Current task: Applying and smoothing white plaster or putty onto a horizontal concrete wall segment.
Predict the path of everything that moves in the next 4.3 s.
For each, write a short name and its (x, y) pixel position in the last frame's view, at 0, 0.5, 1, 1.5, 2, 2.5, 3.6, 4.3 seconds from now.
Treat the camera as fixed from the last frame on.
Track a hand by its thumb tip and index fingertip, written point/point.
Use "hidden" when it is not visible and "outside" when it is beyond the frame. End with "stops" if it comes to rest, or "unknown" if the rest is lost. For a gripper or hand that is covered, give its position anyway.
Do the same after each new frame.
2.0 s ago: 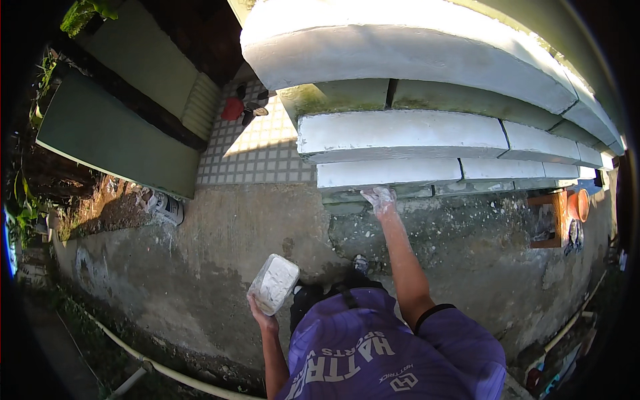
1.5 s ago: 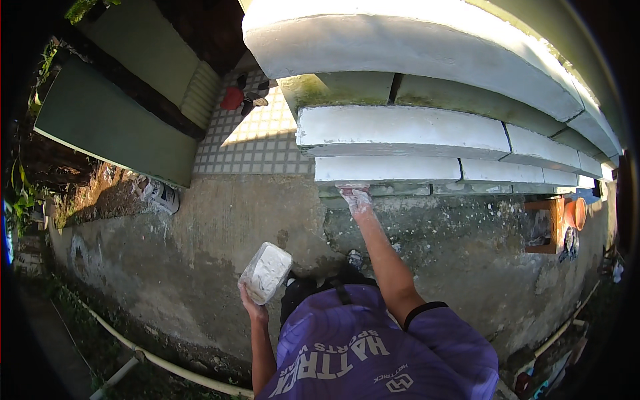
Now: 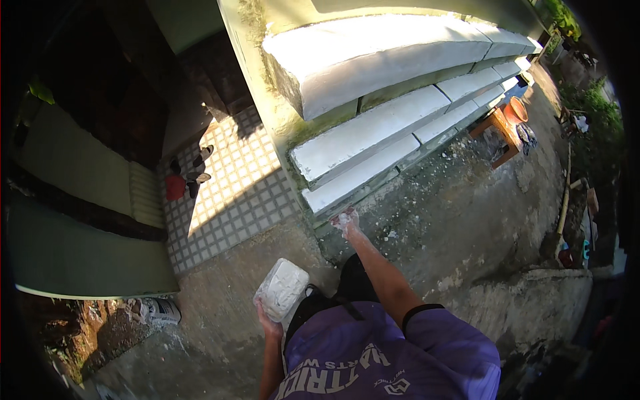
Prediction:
clear plastic tub of white putty: (281, 290) (276, 288) (298, 260) (317, 248) (323, 243) (330, 258) (331, 265) (331, 247)
red putty scraper: (342, 218) (359, 211) (368, 200) (373, 199) (371, 187) (333, 243) (333, 240) (382, 212)
left hand: (255, 304)/(260, 293) (255, 305)/(257, 291) (280, 280)/(276, 267) (298, 270)/(288, 258) (290, 249)/(298, 239) (292, 247)/(306, 238) (288, 257)/(301, 247) (294, 250)/(305, 241)
right hand: (337, 212)/(339, 207) (357, 205)/(359, 201) (361, 194)/(362, 189) (365, 194)/(366, 188) (385, 189)/(385, 175) (341, 246)/(322, 228) (349, 233)/(346, 215) (394, 215)/(389, 209)

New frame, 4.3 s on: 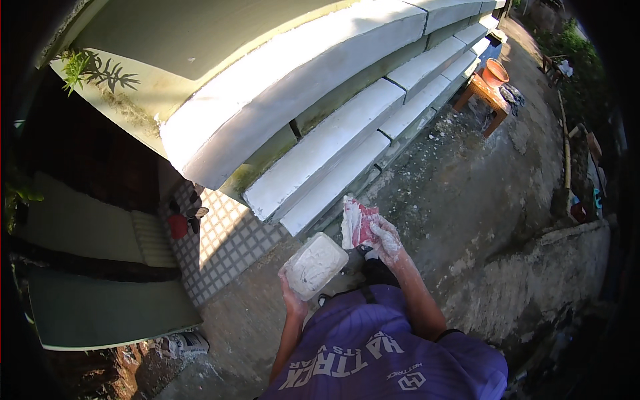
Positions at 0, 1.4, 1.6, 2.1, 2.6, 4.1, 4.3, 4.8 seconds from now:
clear plastic tub of white putty: (314, 266) (285, 282) (286, 283) (284, 286) (287, 282) (280, 281) (273, 289) (276, 283)
red putty scraper: (358, 223) (362, 204) (341, 214) (353, 196) (358, 194) (350, 204) (348, 187) (364, 189)
left hand: (278, 276)/(290, 263) (267, 301)/(268, 290) (267, 300)/(269, 288) (260, 304)/(266, 292) (266, 301)/(271, 289) (260, 299)/(266, 287) (258, 307)/(258, 296) (263, 300)/(262, 290)
right hand: (371, 224)/(365, 218) (361, 200)/(359, 194) (354, 204)/(345, 201) (354, 198)/(357, 190) (356, 187)/(356, 182) (348, 198)/(350, 191) (349, 192)/(352, 181) (371, 180)/(362, 181)

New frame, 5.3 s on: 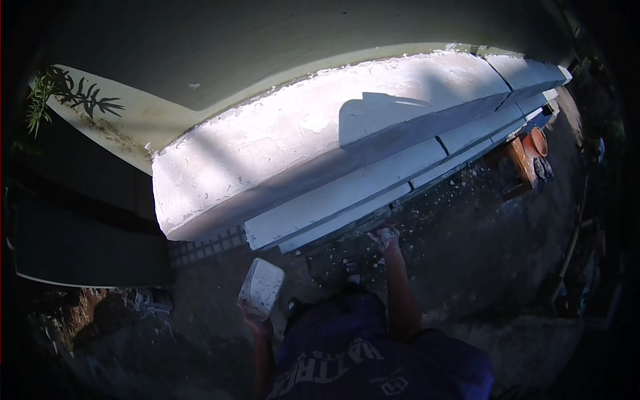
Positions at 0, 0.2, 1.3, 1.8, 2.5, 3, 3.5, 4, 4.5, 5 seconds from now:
clear plastic tub of white putty: (261, 288) (276, 278) (264, 292) (262, 291) (253, 297) (251, 294) (255, 292) (249, 292) (250, 292) (256, 293)
red putty scraper: (380, 231) (390, 227) (401, 218) (372, 233) (364, 229) (357, 230) (358, 230) (355, 235) (356, 238) (367, 225)
left hand: (261, 306)/(247, 293) (261, 304)/(251, 292) (243, 310)/(248, 295) (238, 304)/(247, 292) (226, 309)/(236, 296) (228, 308)/(236, 295) (231, 305)/(240, 292) (227, 305)/(236, 292) (228, 306)/(235, 293) (234, 308)/(240, 294)
right hand: (389, 222)/(383, 220) (386, 216)/(379, 215) (395, 213)/(399, 207) (364, 240)/(374, 229) (364, 228)/(368, 222) (357, 235)/(362, 226) (360, 228)/(360, 223) (355, 229)/(358, 224) (355, 229)/(357, 224) (372, 231)/(375, 221)

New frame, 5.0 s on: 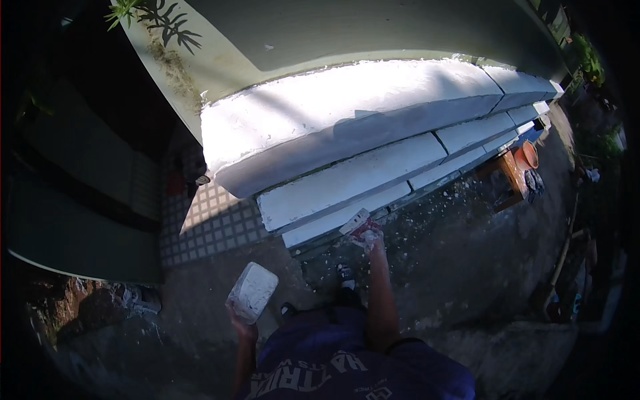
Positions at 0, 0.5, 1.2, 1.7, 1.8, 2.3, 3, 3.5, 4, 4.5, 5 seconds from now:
clear plastic tub of white putty: (252, 292) (253, 299) (254, 303) (253, 306) (254, 306) (254, 307) (252, 306) (265, 293) (270, 293) (264, 291) (263, 275)
red putty scraper: (358, 225) (367, 242) (371, 213) (346, 225) (367, 214) (324, 254) (361, 235) (364, 220) (373, 226) (391, 231) (382, 213)
left hand: (230, 307)/(235, 294) (245, 316)/(236, 304) (231, 320)/(239, 307) (242, 324)/(238, 313) (240, 324)/(239, 312) (246, 324)/(241, 312) (232, 321)/(238, 308) (246, 312)/(248, 299) (248, 307)/(254, 295) (245, 309)/(249, 298) (236, 290)/(242, 276)
right hand: (363, 230)/(365, 221) (370, 244)/(370, 235) (364, 226)/(365, 208) (351, 245)/(348, 225) (363, 230)/(363, 211) (325, 258)/(320, 245) (358, 235)/(365, 228) (364, 211)/(362, 207) (374, 223)/(374, 219) (387, 222)/(388, 219) (386, 229)/(391, 217)

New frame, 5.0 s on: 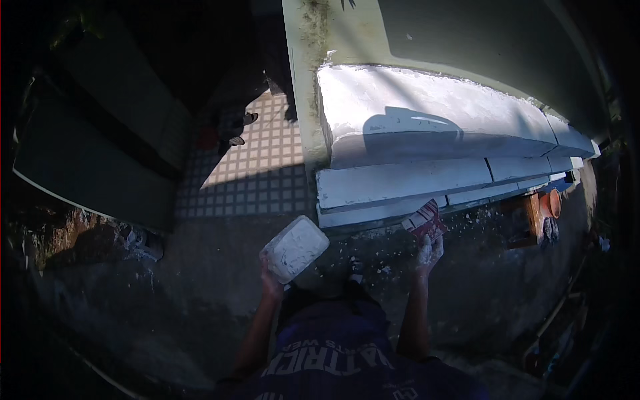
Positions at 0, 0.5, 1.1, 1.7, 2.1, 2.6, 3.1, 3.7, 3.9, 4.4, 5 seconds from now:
clear plastic tub of white putty: (295, 249) (264, 263) (250, 259) (275, 258) (293, 267) (294, 271) (283, 266) (281, 266) (285, 265) (293, 271) (330, 276)
red putty scraper: (424, 220) (265, 252) (251, 251) (278, 246) (285, 273) (282, 287) (279, 271) (295, 259) (299, 260) (327, 263) (388, 285)
left hand: (265, 257)/(273, 245) (232, 246)/(249, 239) (220, 250)/(236, 241) (244, 259)/(254, 247) (255, 265)/(268, 253) (252, 267)/(267, 258) (246, 268)/(260, 260) (251, 269)/(260, 258) (256, 270)/(264, 259) (262, 271)/(274, 263) (297, 265)/(306, 259)
right hand: (424, 236)/(431, 226) (280, 249)/(273, 236) (261, 264)/(247, 253) (289, 263)/(276, 250) (298, 285)/(284, 272) (300, 295)/(286, 283) (299, 287)/(285, 276) (299, 268)/(303, 259) (302, 269)/(306, 260) (335, 269)/(342, 259) (392, 297)/(400, 286)

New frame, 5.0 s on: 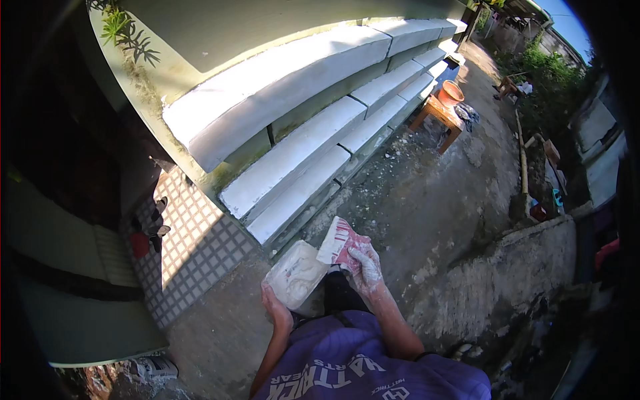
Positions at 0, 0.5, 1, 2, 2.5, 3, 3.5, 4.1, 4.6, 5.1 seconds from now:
clear plastic tub of white putty: (296, 275) (271, 273) (283, 280) (271, 279) (266, 279) (268, 282) (270, 287) (265, 286) (265, 292) (257, 290)
red putty scraper: (341, 244) (356, 208) (345, 178) (337, 187) (344, 187) (337, 196) (348, 185) (347, 190) (331, 200) (329, 199)
left hand: (263, 285)/(269, 277) (244, 288)/(249, 276) (264, 302)/(262, 291) (268, 298)/(254, 294) (249, 308)/(251, 291) (254, 304)/(254, 295) (265, 310)/(256, 306) (270, 305)/(254, 303) (260, 312)/(252, 306) (245, 313)/(245, 302)
right hand: (352, 250)/(352, 238) (355, 211)/(359, 201) (350, 179)/(348, 173) (342, 183)/(340, 181) (344, 186)/(344, 182) (342, 193)/(336, 191) (344, 178)/(346, 177) (343, 186)/(342, 182) (330, 193)/(326, 190) (329, 192)/(328, 189)

